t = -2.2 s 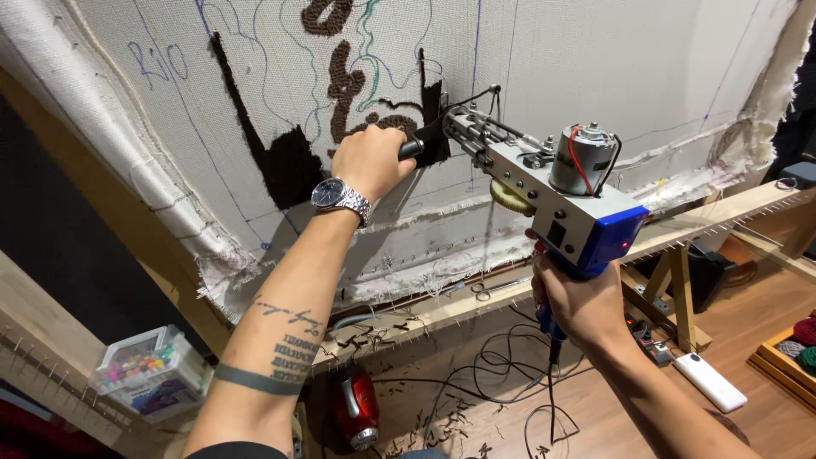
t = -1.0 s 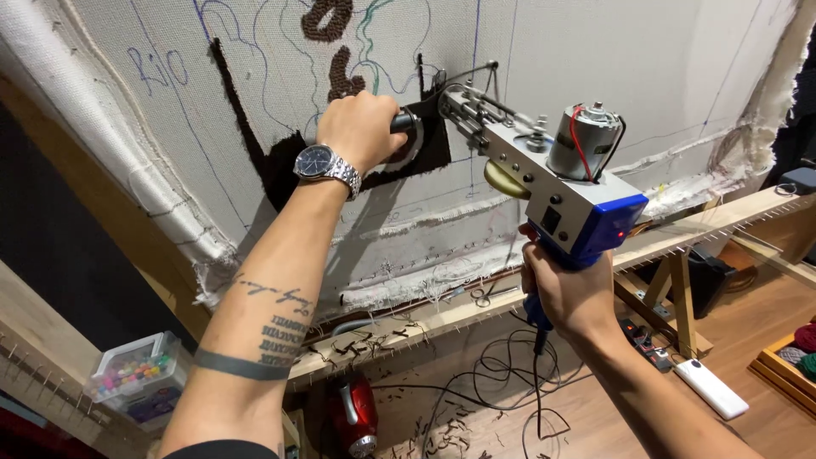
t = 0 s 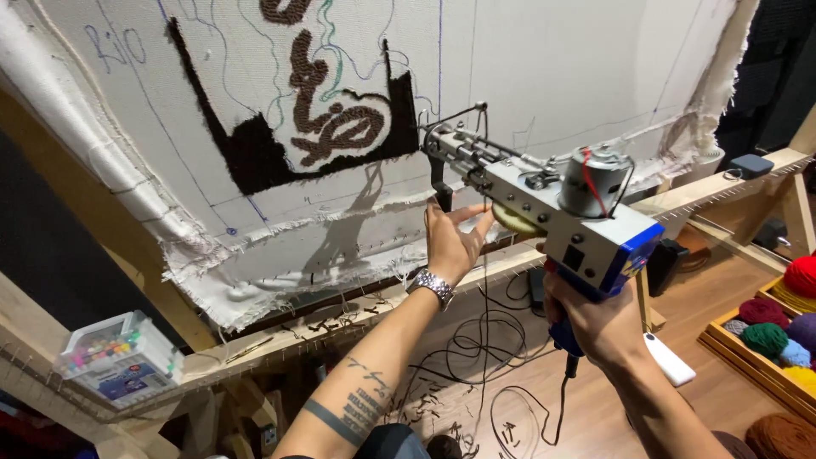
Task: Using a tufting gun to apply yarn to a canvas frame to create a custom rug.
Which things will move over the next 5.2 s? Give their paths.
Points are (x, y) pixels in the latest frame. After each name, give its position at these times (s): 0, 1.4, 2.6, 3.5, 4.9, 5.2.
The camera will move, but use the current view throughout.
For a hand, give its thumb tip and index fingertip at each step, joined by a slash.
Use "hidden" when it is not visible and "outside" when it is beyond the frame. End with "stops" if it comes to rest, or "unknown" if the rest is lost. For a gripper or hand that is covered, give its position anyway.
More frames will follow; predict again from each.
silver and blue tufting gun: (561, 217) (542, 221) (505, 203) (505, 198) (497, 187) (496, 182)
left hand: (494, 223)/(487, 217) (478, 239)/(473, 236) (456, 212)/(430, 194) (452, 205)/(427, 181) (443, 186)/(421, 164) (449, 183)/(422, 161)
right hand: (538, 273)/(544, 290) (534, 281)/(535, 286) (496, 261)/(496, 274) (487, 256)/(490, 259) (467, 242)/(463, 260) (468, 237)/(465, 251)

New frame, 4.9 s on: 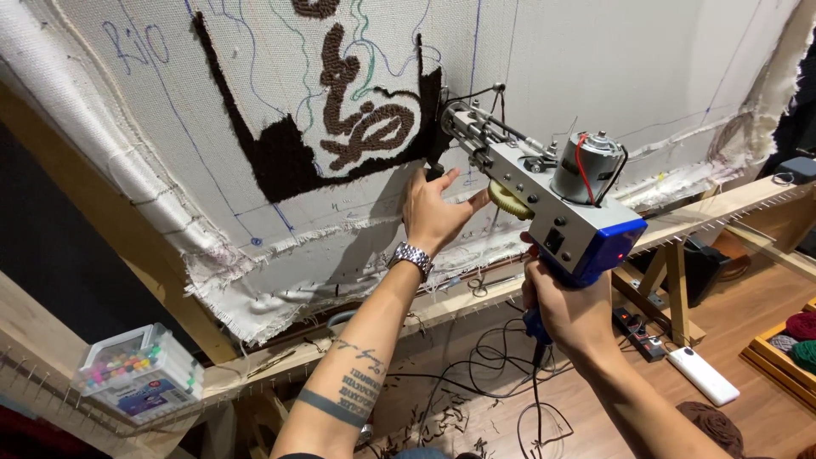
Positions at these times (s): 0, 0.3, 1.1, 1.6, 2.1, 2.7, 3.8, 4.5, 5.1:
silver and blue tufting gun: (555, 201) (554, 197) (554, 186) (553, 178) (554, 168) (628, 184) (621, 235) (609, 233) (550, 234)
left hand: (485, 198)/(458, 172) (493, 196)/(460, 170) (485, 185)/(455, 162) (478, 173)/(448, 152) (483, 159)/(450, 146) (525, 161)/(511, 169) (532, 237)/(521, 246) (528, 236)/(515, 235) (494, 233)/(479, 205)
right hand: (527, 269)/(523, 290) (528, 262)/(525, 279) (528, 254)/(523, 268) (519, 246)/(511, 251) (519, 241)/(510, 240) (600, 258)/(598, 245) (621, 300)/(617, 299) (605, 297)/(599, 287) (541, 298)/(550, 279)

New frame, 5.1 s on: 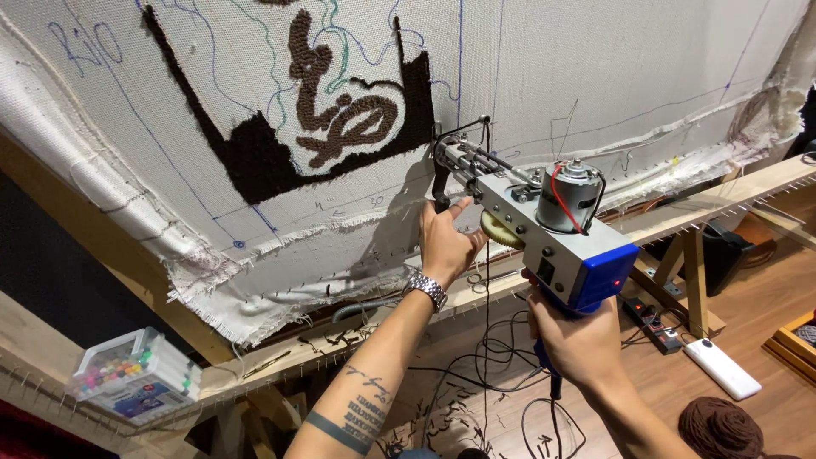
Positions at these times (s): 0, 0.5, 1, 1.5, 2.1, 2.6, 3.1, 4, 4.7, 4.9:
silver and blue tufting gun: (544, 232) (542, 226) (531, 230) (519, 226) (521, 220) (523, 212) (523, 203) (523, 198) (526, 182) (526, 179)
left hand: (485, 231)/(470, 201) (484, 215)/(467, 188) (461, 223)/(459, 193) (463, 193)/(442, 181) (465, 196)/(431, 180) (456, 196)/(424, 178) (456, 188)/(422, 171) (451, 175)/(418, 156) (447, 162)/(416, 140) (448, 154)/(414, 132)
right hand: (532, 304)/(544, 282) (522, 295)/(541, 262) (512, 307)/(518, 277) (496, 298)/(508, 266) (496, 298)/(512, 267) (489, 284)/(513, 274) (481, 274)/(493, 284) (483, 272)/(486, 275) (487, 259)/(480, 255) (489, 256)/(480, 249)

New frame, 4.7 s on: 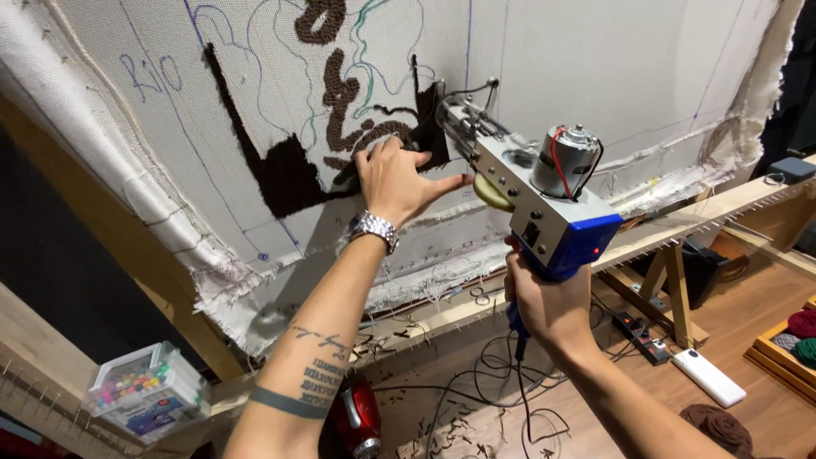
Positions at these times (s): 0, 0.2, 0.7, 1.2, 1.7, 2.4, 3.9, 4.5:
silver and blue tufting gun: (534, 195) (534, 192) (540, 186) (619, 217) (675, 240) (729, 249) (732, 268) (724, 273)
left hand: (462, 179)/(432, 160) (463, 172)/(429, 154) (468, 162)/(433, 150) (528, 188)/(516, 190) (570, 228)/(554, 223) (468, 112)/(461, 117) (473, 171)/(469, 178) (480, 172)/(473, 169)
right hand: (507, 259)/(500, 255) (508, 257)/(499, 251) (513, 253)/(505, 277) (599, 272)/(597, 280) (651, 300)/(643, 275) (702, 314)/(677, 287) (708, 333)/(724, 370) (707, 339)/(698, 347)

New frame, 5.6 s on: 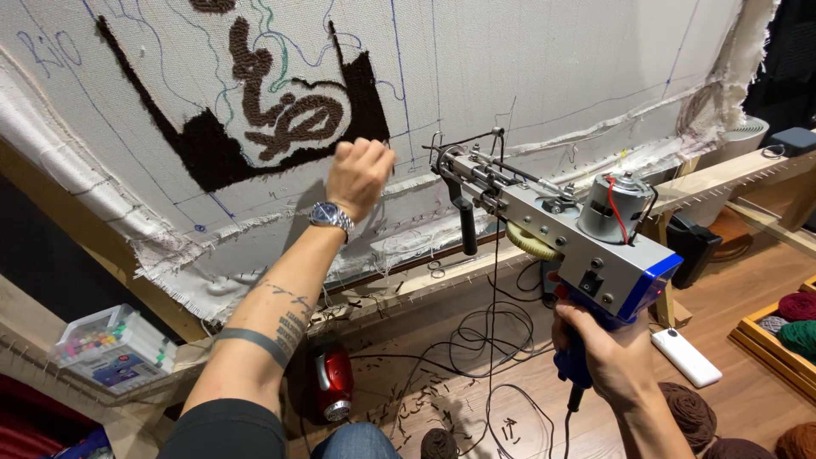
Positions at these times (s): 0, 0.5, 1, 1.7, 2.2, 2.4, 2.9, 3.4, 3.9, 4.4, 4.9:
silver and blue tufting gun: (576, 238) (564, 237) (567, 240) (560, 240) (569, 237) (566, 239) (567, 238) (563, 240) (545, 244) (527, 255) (528, 253)
left hand: (399, 162)/(383, 161) (402, 160)/(375, 147) (386, 140)/(380, 140) (396, 139)/(384, 137) (406, 176)/(383, 168) (383, 148)/(370, 143) (406, 178)/(398, 179) (424, 179)/(407, 185) (457, 244)/(459, 241) (435, 259)/(446, 265) (438, 264)/(448, 270)
right hand: (557, 305)/(561, 303) (553, 307)/(555, 297) (554, 305)/(555, 320) (548, 306)/(552, 310) (552, 303)/(557, 313) (550, 303)/(555, 315) (552, 304)/(559, 317) (549, 304)/(554, 307) (540, 307)/(544, 299) (530, 301)/(517, 291) (530, 292)/(540, 311)

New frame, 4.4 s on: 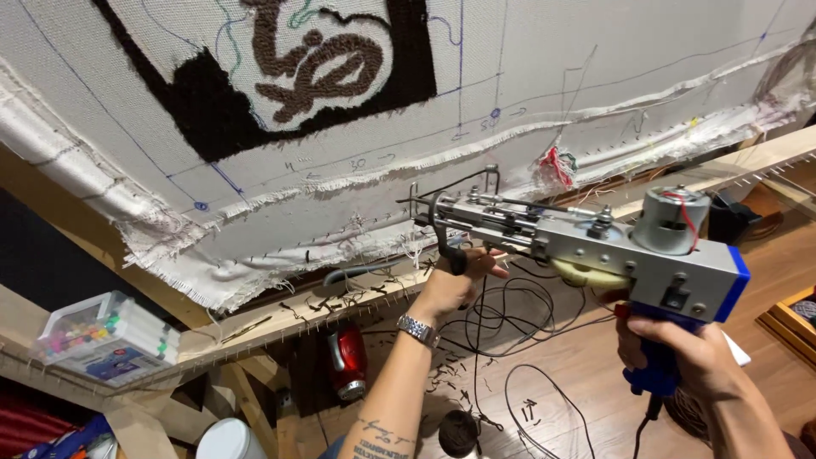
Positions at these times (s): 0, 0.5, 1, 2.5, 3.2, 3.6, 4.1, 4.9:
silver and blue tufting gun: (622, 261) (622, 258) (620, 259) (679, 136) (664, 98) (636, 96) (567, 98) (564, 79)
left hand: (492, 257)/(503, 264) (497, 264)/(506, 269) (499, 275)/(506, 278) (498, 181)/(510, 164) (504, 139)/(506, 135) (497, 134)/(498, 129) (478, 117)/(474, 108) (469, 106)/(464, 89)
right hand: (633, 324)/(605, 305) (626, 309)/(635, 332) (622, 311)/(630, 327) (665, 278)/(659, 263) (637, 237)/(630, 223) (617, 227)/(615, 208) (549, 231)/(560, 225) (529, 204)/(537, 218)

